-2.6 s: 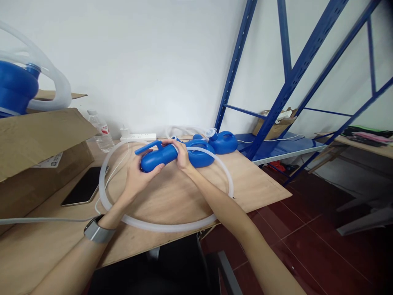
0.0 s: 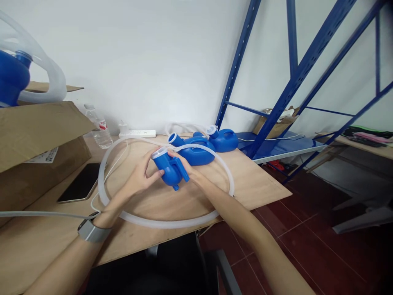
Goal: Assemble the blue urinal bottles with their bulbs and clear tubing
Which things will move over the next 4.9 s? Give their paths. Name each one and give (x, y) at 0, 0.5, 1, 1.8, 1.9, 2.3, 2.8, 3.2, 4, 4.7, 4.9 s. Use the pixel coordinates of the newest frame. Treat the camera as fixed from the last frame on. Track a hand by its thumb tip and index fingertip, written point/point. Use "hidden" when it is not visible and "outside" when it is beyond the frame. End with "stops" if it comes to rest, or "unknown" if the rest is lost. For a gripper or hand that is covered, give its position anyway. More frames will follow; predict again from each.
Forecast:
small blue bulb with handle: (169, 168) (172, 173) (163, 161) (169, 170) (169, 171) (168, 172) (167, 170) (167, 172) stops
clear plastic cap with strap: (160, 152) (161, 156) (150, 149) (156, 172) (156, 172) (156, 168) (154, 170) (154, 172) (152, 172) (152, 169) (152, 169)
left hand: (164, 170)/(162, 148) (177, 190)/(162, 150) (172, 176)/(151, 143) (168, 168)/(169, 157) (167, 168)/(168, 158) (166, 163)/(166, 165) (158, 164)/(162, 164) (164, 159)/(156, 169) (166, 161)/(164, 167) (162, 162)/(158, 169) (163, 162)/(157, 169)

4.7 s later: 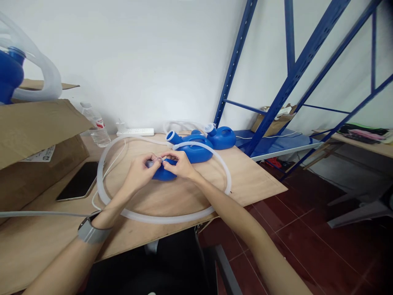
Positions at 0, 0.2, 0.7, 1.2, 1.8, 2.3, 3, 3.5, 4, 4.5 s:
small blue bulb with handle: (164, 171) (163, 171) (163, 171) (163, 175) (158, 156) (138, 143) (148, 150) (149, 152) (150, 157) (152, 154)
clear plastic cap with strap: (150, 166) (150, 166) (150, 166) (149, 178) (140, 148) (121, 149) (126, 154) (125, 156) (129, 161) (131, 159)
left hand: (160, 160)/(156, 167) (161, 159)/(156, 167) (162, 159)/(157, 167) (163, 160)/(157, 167) (157, 151)/(142, 141) (129, 143)/(119, 149) (142, 153)/(130, 144) (136, 153)/(126, 145) (158, 163)/(134, 149) (160, 161)/(135, 146)
right hand: (161, 163)/(158, 158) (163, 165)/(156, 156) (165, 166)/(156, 156) (164, 166)/(155, 154) (162, 137)/(157, 133) (179, 148)/(175, 146) (175, 144)/(177, 144) (174, 149)/(175, 150) (174, 152)/(174, 153) (173, 150)/(171, 148)

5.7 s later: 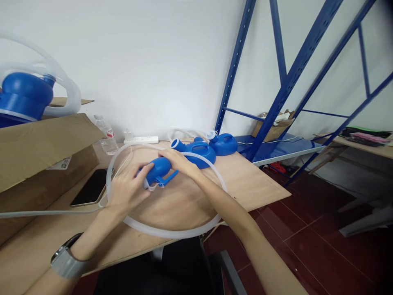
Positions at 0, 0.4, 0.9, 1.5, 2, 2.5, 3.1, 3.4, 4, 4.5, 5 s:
small blue bulb with handle: (158, 170) (142, 168) (153, 168) (135, 161) (144, 167) (136, 160) (135, 166) (133, 166) (140, 167) (139, 167) (134, 165)
clear corrugated tube: (165, 234) (168, 269) (164, 276) (155, 253) (158, 279) (151, 285) (148, 287) stops
clear plastic cap with strap: (147, 182) (122, 175) (137, 181) (118, 171) (125, 178) (120, 166) (115, 170) (112, 170) (119, 172) (119, 172) (114, 171)
left hand: (149, 177)/(152, 164) (142, 176)/(136, 163) (147, 176)/(148, 165) (130, 168)/(128, 155) (138, 176)/(139, 166) (141, 173)/(129, 152) (133, 161)/(122, 162) (131, 162)/(119, 163) (139, 167)/(126, 163) (138, 165)/(125, 163) (133, 163)/(120, 163)
right hand: (164, 160)/(158, 160) (166, 162)/(164, 158) (164, 157)/(163, 158) (194, 158)/(187, 145) (182, 151)/(177, 149) (172, 152)/(170, 144) (173, 153)/(175, 150) (174, 156)/(171, 146) (159, 163)/(149, 150) (162, 159)/(162, 155) (163, 157)/(164, 156)

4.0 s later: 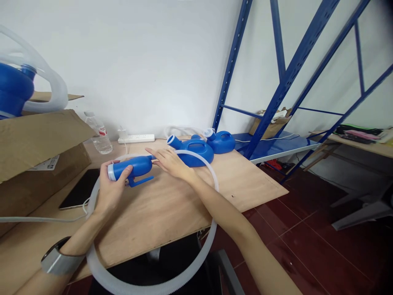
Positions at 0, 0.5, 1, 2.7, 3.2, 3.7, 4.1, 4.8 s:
right hand: (154, 162)/(143, 149) (157, 158)/(157, 153) (158, 155)/(159, 155) (155, 153)/(152, 161) (155, 150)/(152, 154) (155, 154)/(155, 157) (154, 153)/(155, 158) (158, 158)/(159, 163)

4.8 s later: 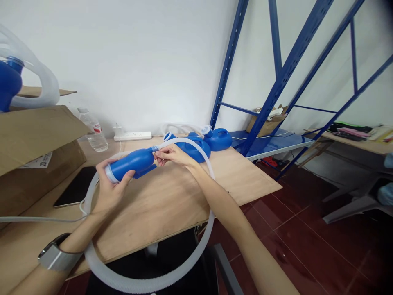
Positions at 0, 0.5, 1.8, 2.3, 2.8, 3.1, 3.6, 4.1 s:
small blue bulb with handle: (133, 162) (132, 162) (125, 163) (132, 162) (166, 146) stops
clear corrugated tube: (141, 286) (140, 286) (173, 232) (136, 242) (155, 232) (147, 223) (129, 189) (138, 176)
clear plastic cap with strap: (111, 170) (110, 170) (112, 168) (140, 160) (165, 154) stops
right hand: (154, 154)/(155, 160) (148, 151)/(151, 161) (174, 201)/(164, 181) (168, 164)/(167, 163) (176, 207)/(167, 191) (165, 206)/(162, 195) (167, 163)/(164, 162) (175, 164)/(173, 164)

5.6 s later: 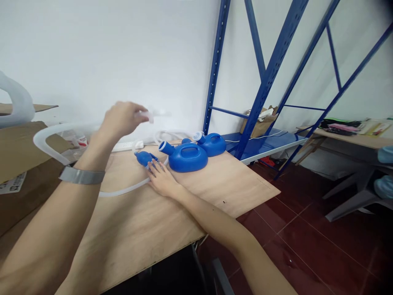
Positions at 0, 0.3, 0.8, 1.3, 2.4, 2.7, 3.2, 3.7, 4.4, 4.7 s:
clear corrugated tube: (104, 194) (109, 196) (99, 226) (97, 234) (92, 266) (90, 266) (88, 262) (101, 259) (95, 266) (84, 267)
large blue urinal bottle: (187, 157) (187, 157) (186, 157) (186, 162) (188, 164) stops
left hand: (146, 118)/(144, 114) (142, 138)/(143, 135) (156, 144)/(153, 146) (160, 148)/(155, 153) (172, 153)/(175, 155) (172, 154)/(175, 155) (173, 153)/(173, 152) (173, 151)/(170, 153) (176, 144)/(172, 146) (166, 150)/(164, 147)
right hand: (147, 182)/(147, 171) (151, 179)/(146, 166) (185, 152)/(189, 140) (187, 150)/(189, 145) (188, 153)/(190, 147) (184, 150)/(187, 150) (174, 156)/(176, 154) (176, 155)/(178, 152) stops

